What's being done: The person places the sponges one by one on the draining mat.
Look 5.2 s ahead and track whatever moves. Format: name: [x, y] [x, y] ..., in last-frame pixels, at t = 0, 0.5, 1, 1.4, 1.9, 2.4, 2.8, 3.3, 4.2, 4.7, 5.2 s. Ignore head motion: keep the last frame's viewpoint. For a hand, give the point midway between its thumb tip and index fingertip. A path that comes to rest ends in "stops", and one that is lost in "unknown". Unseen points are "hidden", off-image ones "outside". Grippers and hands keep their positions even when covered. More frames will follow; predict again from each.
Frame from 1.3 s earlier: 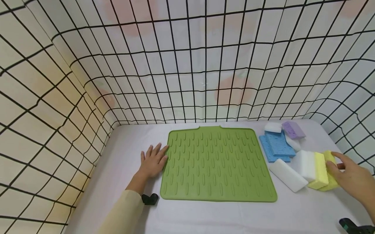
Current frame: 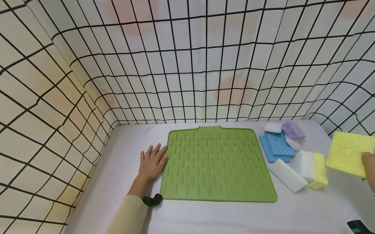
yellow sponge: [307, 167] [290, 163] [256, 167] [230, 170] [214, 174] [193, 177] [177, 178] [173, 177] stops

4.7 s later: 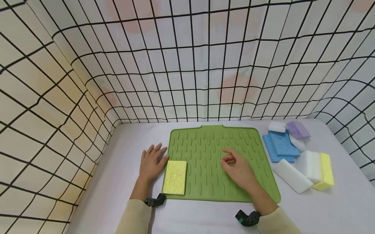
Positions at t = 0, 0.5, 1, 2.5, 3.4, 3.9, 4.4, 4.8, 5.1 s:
white sponge: [293, 176] [293, 176] [290, 176] [199, 182] [195, 180] stops
right hand: [224, 155] [280, 156] [289, 165] [205, 170] [207, 165] [241, 146] [296, 142] [333, 151] [332, 157]

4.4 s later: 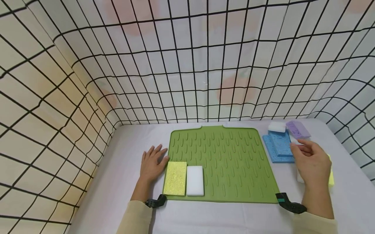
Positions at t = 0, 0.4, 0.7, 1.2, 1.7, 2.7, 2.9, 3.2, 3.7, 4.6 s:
pale yellow sponge: [332, 175] [332, 175] [325, 172] [325, 171] [335, 167] [288, 158] [277, 160] [259, 161] [233, 170] [215, 179]
right hand: [296, 142] [333, 151] [333, 157] [340, 159] [360, 159] [298, 140] [285, 143] [267, 146] [239, 156] [222, 165]

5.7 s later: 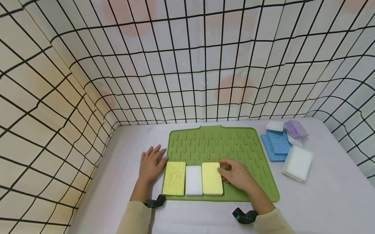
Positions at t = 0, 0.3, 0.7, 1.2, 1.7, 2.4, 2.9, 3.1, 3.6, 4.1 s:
white sponge: [298, 162] [298, 162] [298, 162] [298, 162] [298, 164] [299, 163] [292, 161] [286, 160] [261, 167] [237, 177]
right hand: [220, 165] [229, 160] [261, 148] [308, 151] [309, 156] [308, 154] [302, 151] [295, 151] [268, 156] [243, 165]

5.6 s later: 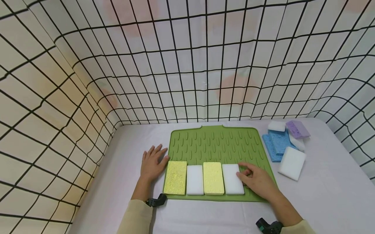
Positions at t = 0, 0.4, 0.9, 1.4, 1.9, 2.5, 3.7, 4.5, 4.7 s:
white sponge: [292, 163] [292, 163] [292, 163] [292, 163] [291, 164] [294, 162] [253, 177] stops
right hand: [239, 168] [245, 164] [277, 153] [308, 154] [303, 156] [304, 154] [258, 167] stops

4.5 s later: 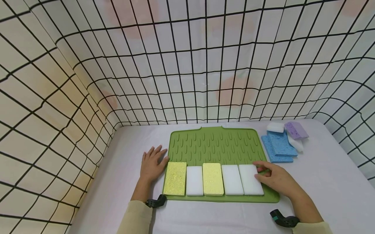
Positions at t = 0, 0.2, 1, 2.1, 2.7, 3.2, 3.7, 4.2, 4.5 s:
purple sponge: [296, 131] [296, 131] [296, 131] [294, 131] [295, 129] [298, 130] [283, 131] [251, 134] [235, 137]
right hand: [255, 169] [255, 169] [303, 141] [306, 131] [307, 129] [309, 127] [292, 127] [261, 129] [244, 131]

